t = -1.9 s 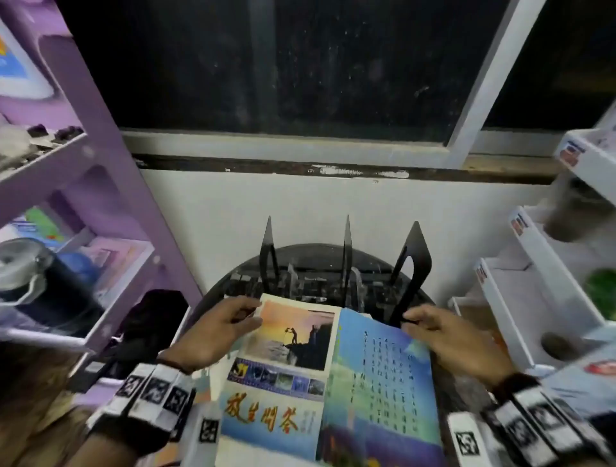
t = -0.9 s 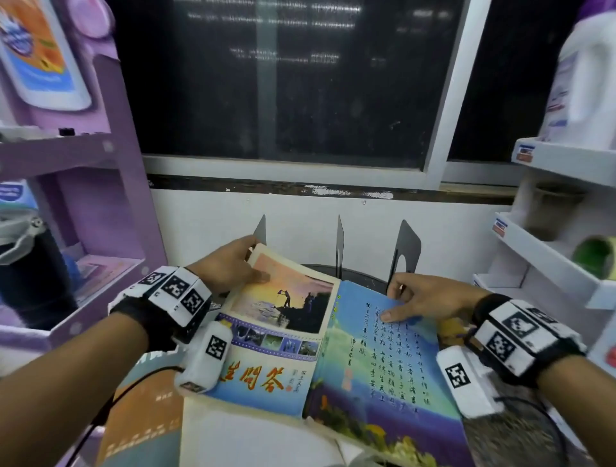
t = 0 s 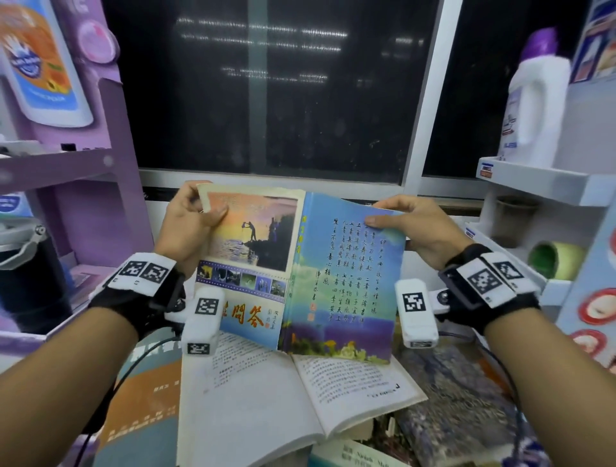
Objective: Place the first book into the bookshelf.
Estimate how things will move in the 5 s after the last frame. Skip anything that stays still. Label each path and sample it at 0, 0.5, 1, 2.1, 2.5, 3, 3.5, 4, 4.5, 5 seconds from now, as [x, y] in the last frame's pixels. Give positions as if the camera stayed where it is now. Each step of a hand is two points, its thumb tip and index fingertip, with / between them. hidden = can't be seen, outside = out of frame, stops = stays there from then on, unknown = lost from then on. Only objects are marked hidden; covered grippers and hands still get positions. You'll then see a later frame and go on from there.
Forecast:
thin blue paperback with sunset picture: [294, 272] [297, 278] [299, 286] [304, 261] [296, 252] [284, 231] [272, 251] [260, 263] [253, 265] [253, 265]
left hand: [225, 208]/[217, 190] [247, 214]/[248, 197] [283, 212]/[296, 194] [281, 191]/[286, 189] [272, 186]/[276, 188] [250, 227]/[250, 223] [248, 235]/[253, 228] [243, 235]/[252, 227] [242, 238]/[252, 229] [239, 240]/[250, 234]
right hand: [363, 222]/[370, 212] [340, 215]/[350, 194] [304, 209]/[310, 184] [300, 218]/[300, 190] [305, 206]/[306, 193] [297, 197]/[295, 187] [278, 221]/[281, 212] [253, 254]/[259, 231] [240, 271]/[253, 232] [247, 271]/[256, 236]

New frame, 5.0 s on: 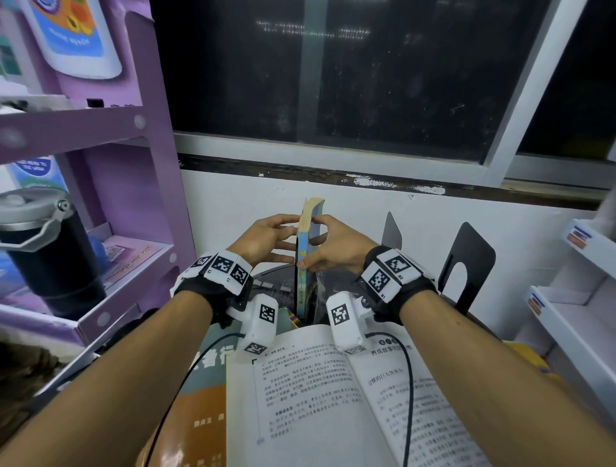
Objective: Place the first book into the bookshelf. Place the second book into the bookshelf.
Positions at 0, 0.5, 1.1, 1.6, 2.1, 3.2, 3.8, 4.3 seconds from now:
pale yellow paperback: [354, 397] [354, 397] [347, 370] [343, 367] [358, 329] [372, 284] [345, 275] [329, 279]
left hand: [291, 229]/[304, 222] [293, 255]/[296, 252] [308, 335]/[292, 336] [312, 322]/[297, 319] [336, 270]/[335, 266] [308, 232]/[301, 217] [368, 197]/[374, 212] [313, 234]/[319, 212]
right hand: [300, 269]/[309, 223] [338, 274]/[344, 252] [419, 354]/[446, 361] [415, 356]/[440, 355] [455, 325]/[455, 300] [464, 257]/[493, 225] [362, 284]/[377, 225] [349, 273]/[367, 234]

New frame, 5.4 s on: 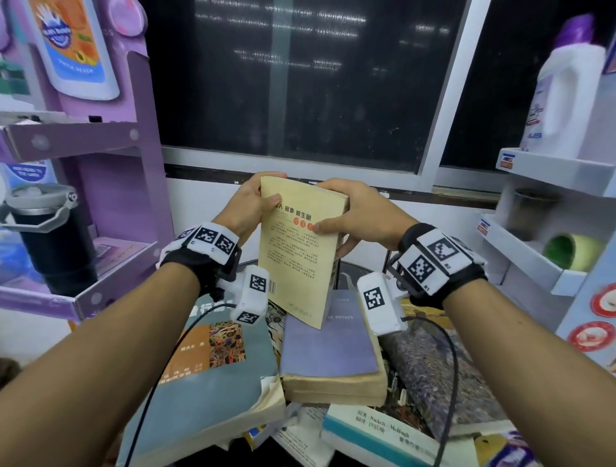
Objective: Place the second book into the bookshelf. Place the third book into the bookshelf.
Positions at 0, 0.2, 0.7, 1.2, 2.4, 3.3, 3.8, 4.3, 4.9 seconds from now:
pale yellow paperback: [298, 250] [305, 248] [306, 220] [288, 214] [270, 229] [268, 230] [269, 233] [254, 243] [254, 243]
left hand: [277, 197]/[285, 180] [283, 196]/[287, 182] [267, 202]/[270, 200] [272, 208]/[275, 200] [269, 206]/[274, 201] [269, 207]/[273, 202] [268, 211]/[267, 209] [247, 229]/[244, 229] [192, 277]/[183, 276]
right hand: [315, 228]/[310, 196] [320, 222]/[316, 195] [322, 206]/[322, 190] [296, 206]/[297, 191] [270, 262]/[280, 208] [268, 257]/[283, 204] [267, 248]/[279, 219] [255, 259]/[278, 240] [214, 300]/[247, 287]

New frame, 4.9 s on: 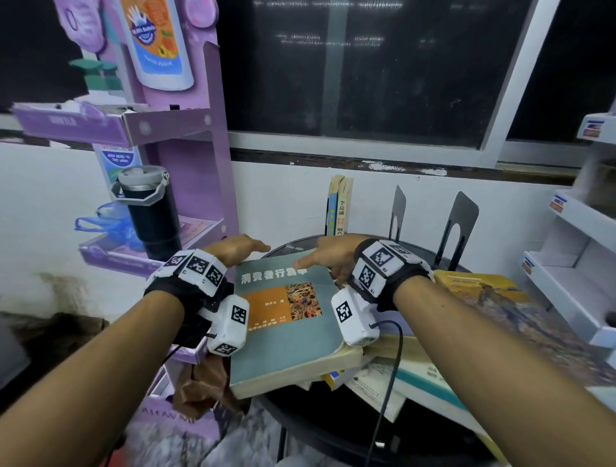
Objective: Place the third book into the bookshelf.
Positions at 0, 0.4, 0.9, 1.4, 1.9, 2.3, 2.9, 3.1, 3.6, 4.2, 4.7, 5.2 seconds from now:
thick gray-green and orange book: [287, 318] [287, 318] [286, 316] [284, 306] [289, 277] [303, 234] [371, 209] [388, 217] [383, 224] [380, 230] [376, 235] [385, 239]
left hand: [270, 245]/[259, 245] [263, 262]/[247, 262] [261, 282]/[249, 278] [262, 265]/[249, 252] [263, 233]/[260, 226] [274, 187]/[262, 162] [346, 166]/[326, 131] [370, 180]/[360, 147] [368, 188]/[359, 161] [379, 173]/[377, 161] [370, 162]/[382, 155] [398, 159]/[389, 152]
right hand: [290, 264]/[314, 257] [295, 277]/[316, 274] [297, 290]/[314, 280] [292, 277]/[317, 258] [304, 248]/[313, 240] [325, 204]/[327, 188] [394, 180]/[413, 148] [414, 190]/[427, 160] [406, 191]/[432, 158] [404, 186]/[422, 161] [383, 190]/[396, 147] [379, 182]/[390, 157]

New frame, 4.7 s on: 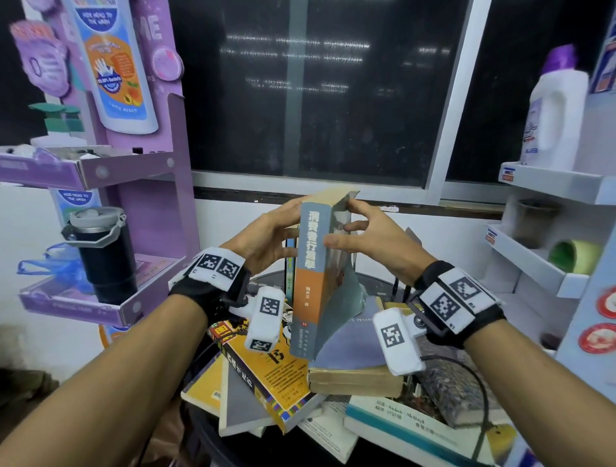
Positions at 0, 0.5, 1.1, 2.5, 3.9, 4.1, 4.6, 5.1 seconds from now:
thick gray-green and orange book: [322, 272] [339, 270] [358, 255] [332, 193] [302, 218] [299, 218] [296, 220] [297, 223]
left hand: [311, 208]/[324, 201] [335, 205]/[332, 197] [322, 203]/[326, 205] [305, 229]/[301, 218] [297, 227]/[298, 216] [297, 227]/[297, 215] [295, 227]/[297, 215] [294, 228]/[292, 218]
right hand: [321, 233]/[337, 194] [318, 226]/[329, 203] [347, 231]/[341, 203] [338, 189]/[355, 184] [298, 251]/[312, 227] stops

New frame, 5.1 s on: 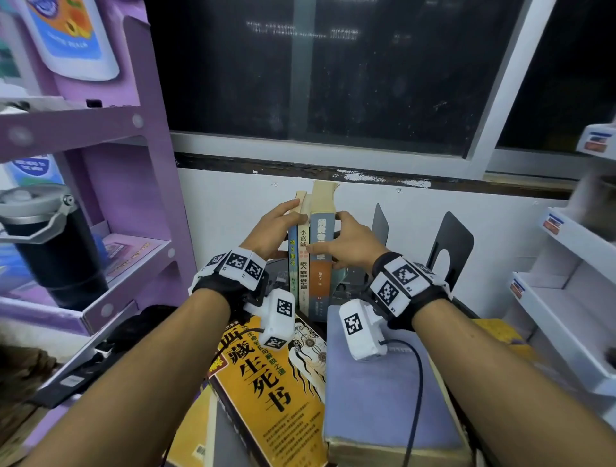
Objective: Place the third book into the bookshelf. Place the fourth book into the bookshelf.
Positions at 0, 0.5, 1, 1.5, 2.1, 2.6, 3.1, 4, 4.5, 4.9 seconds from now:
thick gray-green and orange book: [321, 254] [376, 374] stops
thick lavender dictionary: [387, 380] [387, 380] [387, 380] [380, 376] [357, 338] [318, 316] [322, 328] [317, 347] [348, 353] [353, 354]
left hand: [304, 216]/[301, 200] [297, 235]/[294, 235] [348, 312]/[345, 324] [365, 347]/[347, 341] [325, 308]/[316, 281] [284, 310]/[279, 259] [306, 328]/[306, 265] [292, 274]/[315, 257] [335, 279]/[327, 252] [352, 281]/[347, 255]
right hand: [305, 246]/[326, 219] [348, 267]/[370, 246] [388, 333]/[413, 327] [394, 365]/[427, 364] [384, 346]/[404, 327] [350, 314]/[367, 269] [351, 295]/[363, 278] [319, 354]/[341, 274] [325, 338]/[358, 274] [348, 319]/[376, 282]

